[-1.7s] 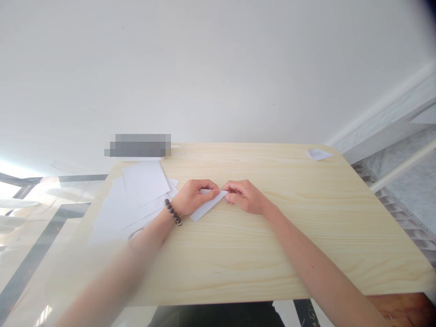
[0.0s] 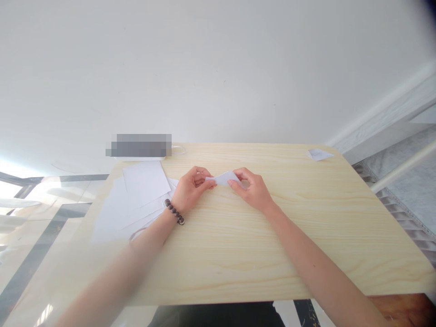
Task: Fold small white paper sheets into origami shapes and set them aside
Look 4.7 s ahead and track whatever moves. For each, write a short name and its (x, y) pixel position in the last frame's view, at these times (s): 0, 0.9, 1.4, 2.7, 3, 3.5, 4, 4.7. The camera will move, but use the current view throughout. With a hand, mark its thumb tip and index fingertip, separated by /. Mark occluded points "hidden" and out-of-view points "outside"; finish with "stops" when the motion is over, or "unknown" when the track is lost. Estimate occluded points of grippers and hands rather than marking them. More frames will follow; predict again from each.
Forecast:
folded white paper: (225, 179) (220, 179) (223, 181) (227, 188) stops
left hand: (215, 182)/(210, 177) (215, 183)/(213, 178) (213, 180)/(218, 179) (216, 191)/(217, 192) (215, 191)/(217, 192) (215, 189)/(216, 190) (215, 187)/(215, 187) (216, 188)/(218, 190)
right hand: (232, 183)/(231, 179) (230, 185)/(226, 182) (230, 185)/(225, 182) (227, 190)/(223, 189) (227, 190)/(223, 190) (227, 188)/(225, 189) stops

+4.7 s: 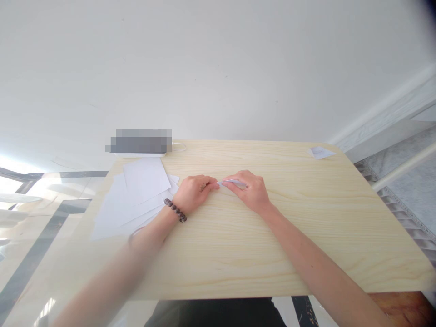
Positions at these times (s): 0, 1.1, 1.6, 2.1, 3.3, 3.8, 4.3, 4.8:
folded white paper: (228, 183) (225, 171) (223, 175) (220, 176) (212, 195) (213, 192) (217, 179) (221, 171)
left hand: (217, 185)/(219, 188) (214, 178)/(215, 182) (216, 180)/(214, 186) (216, 182)/(216, 188) (215, 182)/(215, 187) (217, 184)/(217, 185) (216, 183)/(217, 180) (212, 175)/(213, 179)
right hand: (226, 184)/(224, 184) (235, 174)/(228, 171) (236, 173)/(229, 180) (233, 176)/(228, 185) (226, 191)/(229, 202) (226, 189)/(229, 199) (230, 181)/(232, 193) (235, 175)/(234, 187)

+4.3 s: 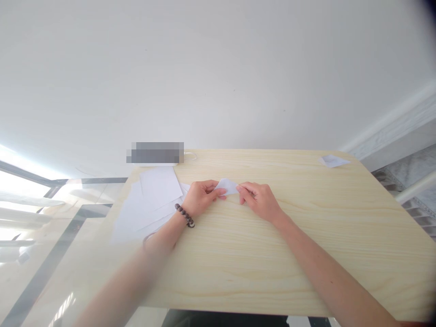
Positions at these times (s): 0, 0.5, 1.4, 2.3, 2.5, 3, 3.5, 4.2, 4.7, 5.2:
folded white paper: (227, 187) (231, 179) (231, 188) (232, 187) (232, 187) (232, 187) (232, 187) (236, 188) (235, 193) (231, 197)
left hand: (226, 191)/(227, 188) (222, 184)/(223, 187) (230, 196)/(228, 176) (231, 197)/(227, 181) (232, 197)/(227, 181) (232, 197)/(227, 182) (233, 197)/(227, 182) (232, 198)/(228, 183) (225, 185)/(230, 195) (228, 184)/(224, 202)
right hand: (240, 189)/(242, 202) (245, 184)/(244, 195) (244, 189)/(247, 200) (239, 197)/(240, 200) (239, 197)/(241, 201) (238, 198)/(240, 202) (238, 198)/(239, 202) (242, 191)/(244, 198) (238, 194)/(245, 201) (233, 195)/(239, 202)

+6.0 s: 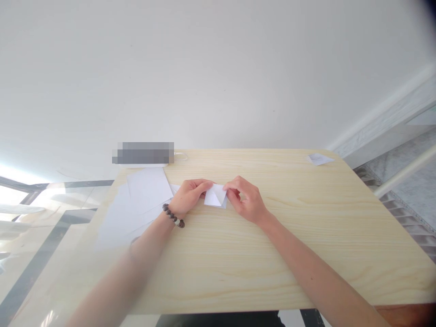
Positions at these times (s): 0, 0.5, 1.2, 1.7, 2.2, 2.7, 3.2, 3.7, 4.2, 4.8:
left hand: (213, 183)/(220, 190) (215, 185)/(221, 186) (214, 188)/(220, 188) (214, 188)/(219, 190) (216, 188)/(217, 192) (214, 185)/(217, 190) (215, 185)/(219, 186) (217, 188)/(220, 190) (220, 197)/(217, 199) (214, 187)/(216, 190)

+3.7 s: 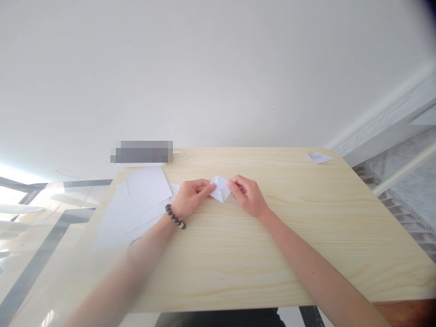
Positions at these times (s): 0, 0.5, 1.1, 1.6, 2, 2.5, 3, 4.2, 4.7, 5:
folded white paper: (219, 189) (216, 191) (215, 198) (218, 189) (217, 192) (219, 191) (218, 187) stops
left hand: (216, 187)/(220, 189) (219, 196)/(217, 198) (214, 186)/(215, 189) (218, 191)/(219, 177) (220, 197)/(220, 184) (220, 197)/(220, 182) (216, 192)/(213, 184) (217, 195)/(215, 177) (219, 196)/(218, 179) (219, 196)/(217, 181)
right hand: (230, 186)/(230, 192) (228, 189)/(228, 195) (226, 193)/(226, 199) (228, 185)/(229, 190) (227, 189)/(224, 185) (232, 191)/(226, 191) (233, 189)/(227, 189) (228, 190)/(226, 186) (229, 190)/(223, 183) (228, 190)/(223, 182)

